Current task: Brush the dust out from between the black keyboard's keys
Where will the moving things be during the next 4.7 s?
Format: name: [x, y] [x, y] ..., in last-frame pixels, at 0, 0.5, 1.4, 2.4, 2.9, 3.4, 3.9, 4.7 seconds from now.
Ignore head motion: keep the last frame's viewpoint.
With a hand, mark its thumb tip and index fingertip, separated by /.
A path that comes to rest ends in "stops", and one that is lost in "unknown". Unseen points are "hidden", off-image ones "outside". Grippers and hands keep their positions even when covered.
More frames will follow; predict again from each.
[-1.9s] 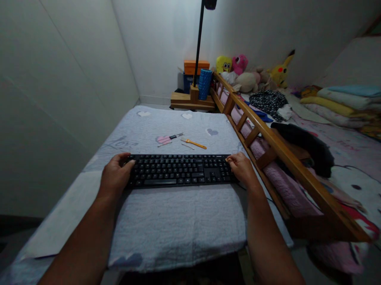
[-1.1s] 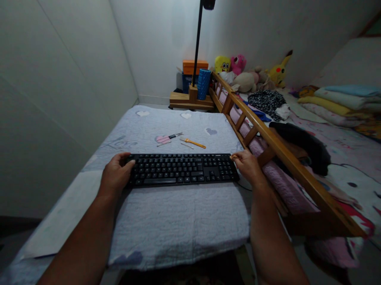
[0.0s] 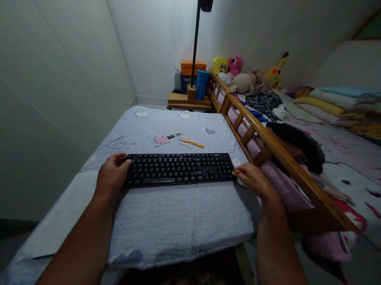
small orange-brown brush: [236, 173] [226, 157] [227, 164] [227, 175] [218, 156] [221, 168] [223, 175] [231, 174]
right hand: [235, 172]/[233, 176] [227, 157]/[223, 158] [226, 165]/[224, 167] [228, 175]/[223, 178] [219, 157]/[215, 157] [222, 169]/[217, 171] [224, 175]/[219, 177] [233, 175]/[227, 176]

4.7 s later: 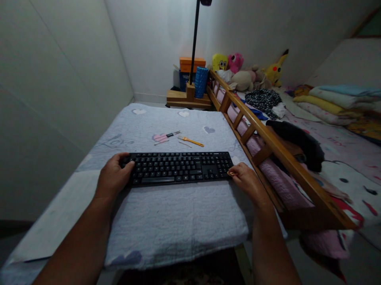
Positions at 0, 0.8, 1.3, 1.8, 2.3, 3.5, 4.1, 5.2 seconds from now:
small orange-brown brush: [231, 173] [229, 174] [236, 172] [229, 173] [232, 172] [237, 171] [230, 155] [231, 161]
right hand: [233, 174]/[227, 175] [231, 176]/[224, 175] [237, 174]/[231, 174] [230, 175]/[225, 176] [234, 174]/[229, 174] [238, 172]/[233, 172] [231, 156]/[226, 156] [231, 161]/[229, 165]

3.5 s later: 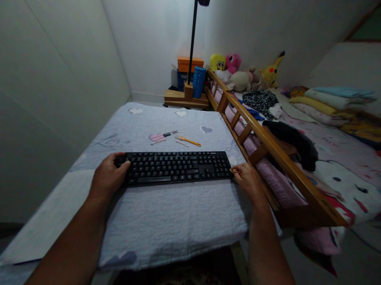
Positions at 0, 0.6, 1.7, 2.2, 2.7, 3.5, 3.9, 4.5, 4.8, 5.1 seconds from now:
small orange-brown brush: [234, 170] [227, 154] [228, 161] [224, 157] [228, 169] [219, 154] [221, 162] [226, 174] [216, 154] [216, 156]
right hand: [235, 171]/[230, 171] [228, 155]/[223, 155] [228, 161]/[226, 165] [226, 158]/[221, 158] [228, 170]/[225, 172] [220, 155]/[216, 155] [221, 162]/[218, 163] [225, 175]/[223, 180] [217, 155]/[213, 156] [217, 158]/[213, 159]

